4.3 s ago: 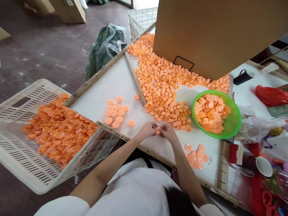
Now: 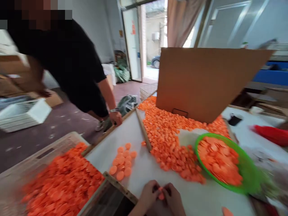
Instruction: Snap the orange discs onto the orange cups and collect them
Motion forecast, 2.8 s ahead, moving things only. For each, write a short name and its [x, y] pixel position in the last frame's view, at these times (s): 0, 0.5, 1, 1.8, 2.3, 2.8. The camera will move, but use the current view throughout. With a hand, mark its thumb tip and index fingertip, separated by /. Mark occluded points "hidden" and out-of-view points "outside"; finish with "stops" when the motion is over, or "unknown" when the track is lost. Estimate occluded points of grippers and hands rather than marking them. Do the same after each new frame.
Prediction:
orange plastic cup: [161, 195] [163, 188] [164, 191] [162, 196] [162, 196] [144, 176]
orange plastic disc: [161, 193] [163, 188] [164, 191] [162, 195] [162, 195] [144, 176]
left hand: [161, 193]/[162, 193] [165, 185]/[162, 187] [163, 189]/[162, 190] [162, 197]/[161, 192] [166, 194]/[160, 194] [142, 175]/[144, 175]

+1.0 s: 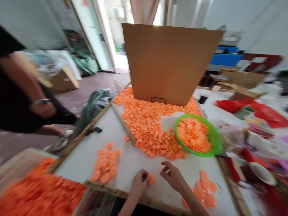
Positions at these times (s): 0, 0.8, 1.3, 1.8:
orange plastic cup: [150, 179] [150, 184] [149, 184] [129, 173]
orange plastic disc: [150, 179] [150, 183] [149, 183] [129, 173]
left hand: [150, 178]/[148, 179] [150, 185]/[148, 181] [152, 181]/[147, 183] [126, 173]/[128, 172]
right hand: [162, 173]/[162, 167] [148, 182]/[152, 182] [147, 182]/[153, 182] [160, 179]/[161, 179]

